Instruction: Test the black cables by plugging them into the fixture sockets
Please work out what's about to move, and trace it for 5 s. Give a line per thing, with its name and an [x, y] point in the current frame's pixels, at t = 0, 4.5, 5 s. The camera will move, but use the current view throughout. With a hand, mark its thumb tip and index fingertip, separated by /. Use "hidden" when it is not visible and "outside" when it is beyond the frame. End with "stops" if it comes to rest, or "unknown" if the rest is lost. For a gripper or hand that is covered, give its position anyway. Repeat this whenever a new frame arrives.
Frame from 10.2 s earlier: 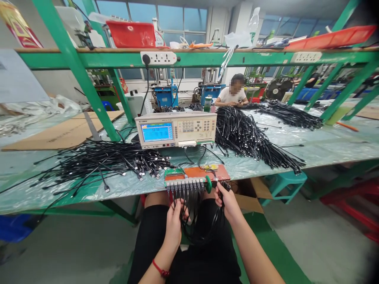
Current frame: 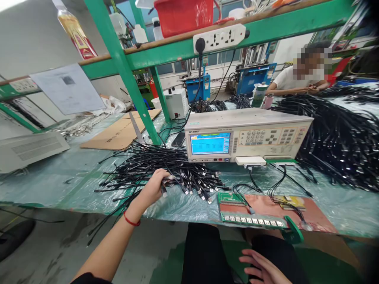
bundle of black cables: [145, 178] [136, 164] [160, 191]
left hand: [165, 183]/[173, 179] [163, 152]/[169, 149] unknown

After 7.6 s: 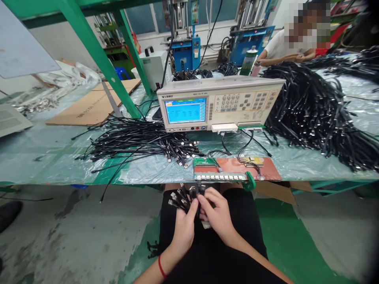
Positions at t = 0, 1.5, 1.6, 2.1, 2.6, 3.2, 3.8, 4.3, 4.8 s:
bundle of black cables: [186, 202] [184, 206] [185, 206] [190, 205] [193, 203] [198, 201] [200, 200] [203, 201] [205, 199]
left hand: [196, 199]/[197, 197] [193, 200]/[199, 201] [194, 201]/[200, 202] [201, 201]/[201, 210] [196, 198]/[203, 202] [204, 200]/[209, 205] [199, 197]/[207, 200] [208, 202]/[211, 208] [203, 198]/[209, 200]
right hand: [202, 195]/[203, 206] [213, 187]/[209, 200] [210, 187]/[208, 201] [211, 190]/[209, 196] [221, 189]/[214, 196] [212, 180]/[212, 197] [223, 186]/[218, 196] [218, 184]/[219, 195] [230, 185]/[223, 196]

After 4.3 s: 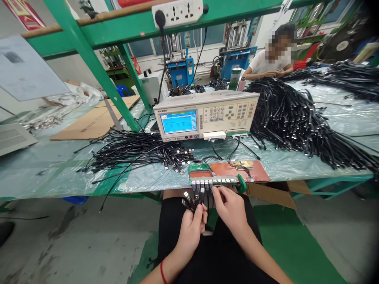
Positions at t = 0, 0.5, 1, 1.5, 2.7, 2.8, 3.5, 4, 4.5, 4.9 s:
bundle of black cables: [198, 204] [200, 201] [202, 199] [206, 199] [210, 201] stops
left hand: [202, 203]/[206, 210] [197, 200]/[204, 203] [206, 202]/[210, 208] [202, 203]/[209, 207] [211, 204]/[218, 208] [209, 203]/[217, 206] [214, 205]/[216, 211] [211, 204]/[220, 208] [222, 205]/[221, 208] [216, 202]/[222, 214]
right hand: [211, 187]/[214, 198] [221, 186]/[217, 199] [216, 182]/[215, 197] unknown

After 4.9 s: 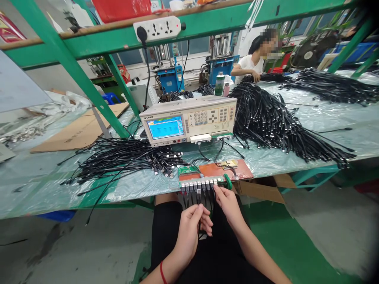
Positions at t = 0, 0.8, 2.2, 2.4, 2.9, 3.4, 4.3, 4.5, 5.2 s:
bundle of black cables: [199, 201] [199, 201] [171, 240] [153, 217] [214, 192] [219, 187] [207, 191] [209, 191] [205, 199]
left hand: [203, 203]/[210, 214] [216, 212]/[221, 225] [144, 255]/[158, 243] [174, 232]/[179, 236] [207, 240]/[222, 245] [227, 195]/[228, 194] [212, 192]/[219, 199] [214, 193]/[217, 201] [212, 197]/[214, 201]
right hand: [215, 185]/[221, 200] [215, 199]/[211, 207] [178, 229]/[175, 222] [153, 226]/[154, 217] [210, 174]/[208, 187] [223, 175]/[216, 185] [258, 171]/[250, 172] unknown

